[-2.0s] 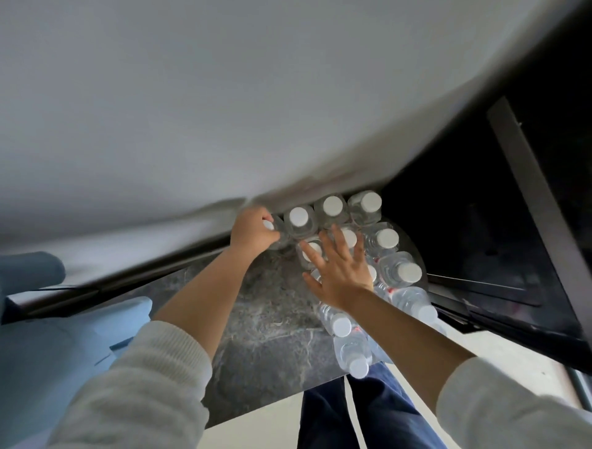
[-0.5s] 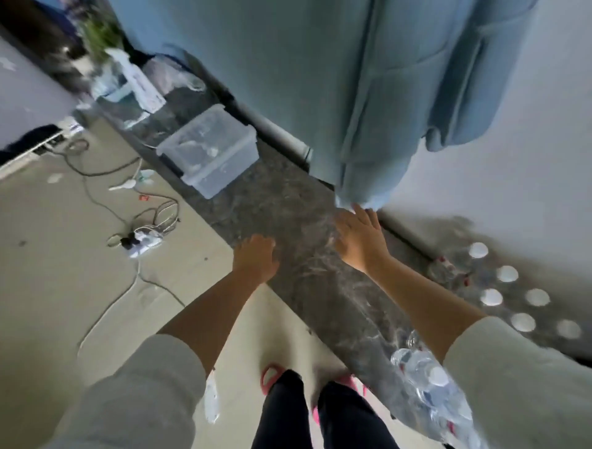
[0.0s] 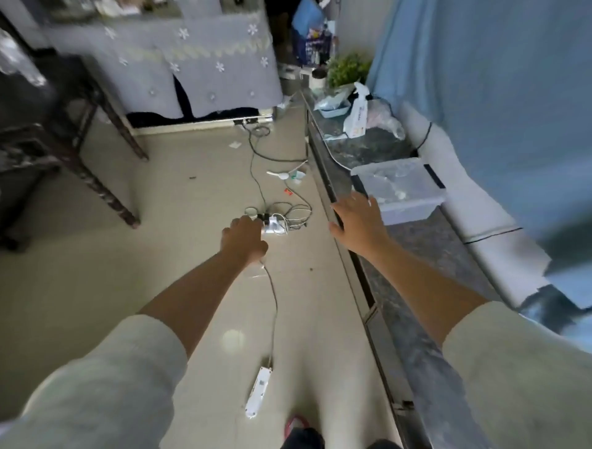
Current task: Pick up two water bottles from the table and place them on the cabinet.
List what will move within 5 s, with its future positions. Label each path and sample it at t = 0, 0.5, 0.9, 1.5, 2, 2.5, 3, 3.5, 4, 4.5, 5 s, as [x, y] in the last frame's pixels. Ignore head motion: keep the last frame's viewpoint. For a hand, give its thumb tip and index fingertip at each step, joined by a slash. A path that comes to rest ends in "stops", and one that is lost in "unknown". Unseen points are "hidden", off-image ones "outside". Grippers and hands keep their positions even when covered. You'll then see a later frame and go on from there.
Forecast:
left hand: [261, 241]/[257, 224] [127, 186]/[126, 174] [64, 149]/[61, 142] outside outside outside outside outside outside outside outside
right hand: [329, 221]/[333, 205] [187, 150]/[188, 136] [121, 105]/[120, 99] outside outside outside outside outside outside outside outside

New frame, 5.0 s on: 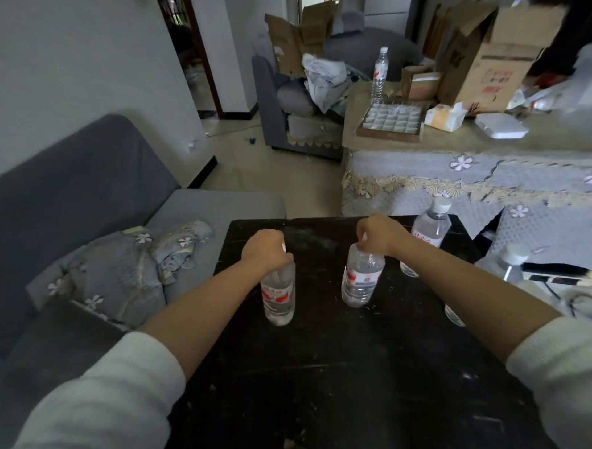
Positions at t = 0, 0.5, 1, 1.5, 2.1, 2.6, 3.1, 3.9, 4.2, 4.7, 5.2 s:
clear water bottle with white cap and red label: [278, 291] [312, 341] outside hidden hidden hidden hidden hidden hidden hidden hidden
clear water bottle with white cap and red label: [363, 273] [424, 371] hidden hidden hidden hidden hidden hidden hidden hidden hidden
left hand: [289, 253]/[278, 248] [340, 329]/[334, 319] outside unknown
right hand: [355, 243]/[358, 240] [432, 361]/[433, 336] unknown

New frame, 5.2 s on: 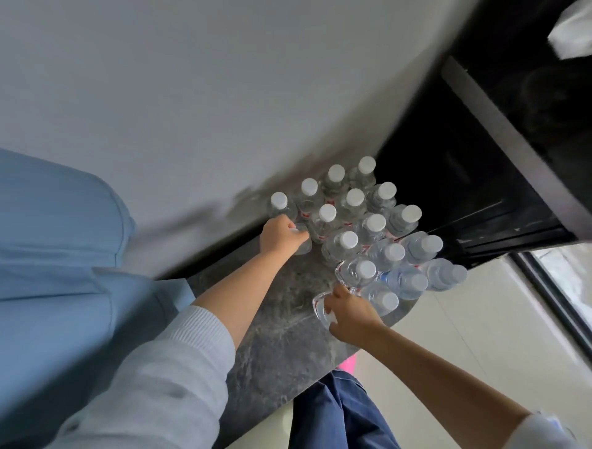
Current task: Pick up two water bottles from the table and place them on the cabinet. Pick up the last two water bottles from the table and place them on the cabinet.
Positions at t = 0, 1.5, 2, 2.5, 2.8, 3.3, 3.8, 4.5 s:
clear water bottle with white cap and red label: [326, 309] [296, 263] [296, 270] [294, 306] [308, 302] hidden hidden hidden
left hand: [299, 233]/[290, 238] [267, 266]/[265, 263] [247, 302]/[247, 296] [204, 367]/[207, 365] outside outside unknown
right hand: [337, 321]/[330, 309] [309, 264]/[306, 255] [315, 261]/[309, 253] [298, 279]/[289, 266] [203, 383]/[186, 365] outside unknown

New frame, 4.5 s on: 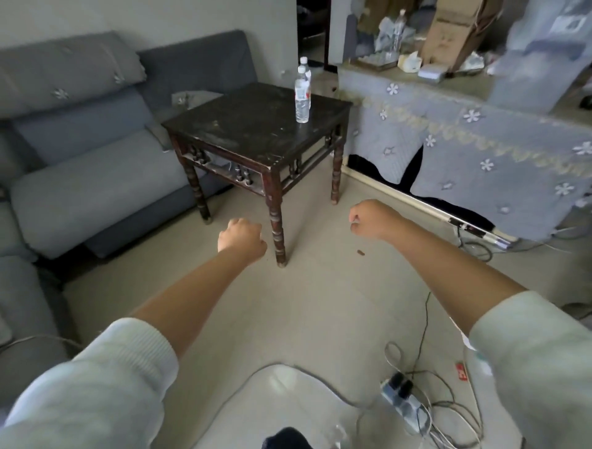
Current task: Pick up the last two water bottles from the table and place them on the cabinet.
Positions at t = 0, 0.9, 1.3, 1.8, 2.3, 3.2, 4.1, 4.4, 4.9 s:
clear water bottle with white cap and red label: [302, 97] [302, 97] [302, 97] [301, 102] [300, 106] [343, 112] [475, 224] [510, 277] [491, 423]
clear water bottle with white cap and red label: [304, 71] [304, 71] [304, 71] [304, 71] [302, 77] [369, 96] [489, 240] [486, 313] outside
left hand: [258, 239]/[256, 231] [275, 107]/[272, 107] [298, 80]/[294, 80] [305, 72]/[301, 67] [302, 76]/[301, 76] [349, 86]/[348, 85] [494, 192]/[503, 193] [532, 249]/[546, 246] [524, 429]/[552, 420]
right hand: [355, 222]/[351, 220] [329, 102]/[330, 106] [339, 76]/[340, 79] [326, 60]/[323, 64] [301, 65]/[297, 62] [370, 87]/[374, 85] [513, 215]/[528, 228] [521, 286]/[533, 310] outside

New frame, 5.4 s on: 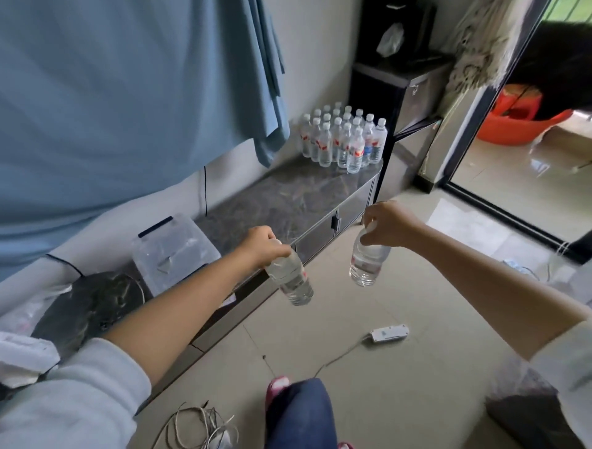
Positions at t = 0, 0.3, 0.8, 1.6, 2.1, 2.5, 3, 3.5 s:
clear water bottle with white cap and red label: [290, 275] [304, 212] [320, 137] [340, 122] [333, 128] [334, 130] [336, 136] [335, 136]
clear water bottle with white cap and red label: [369, 256] [374, 217] [360, 150] [363, 135] [347, 137] stops
left hand: [286, 250]/[276, 248] [303, 190]/[295, 183] [322, 128]/[313, 121] [337, 123]/[333, 116] [335, 133]/[331, 125] [337, 134]/[333, 126] [331, 136]/[331, 137] [327, 138]/[329, 140]
right hand: [360, 239]/[363, 228] [368, 194]/[371, 190] [361, 138]/[363, 135] [363, 130]/[362, 131] [349, 136]/[350, 136] [347, 141]/[347, 141] [343, 141]/[345, 142] [341, 138]/[344, 140]

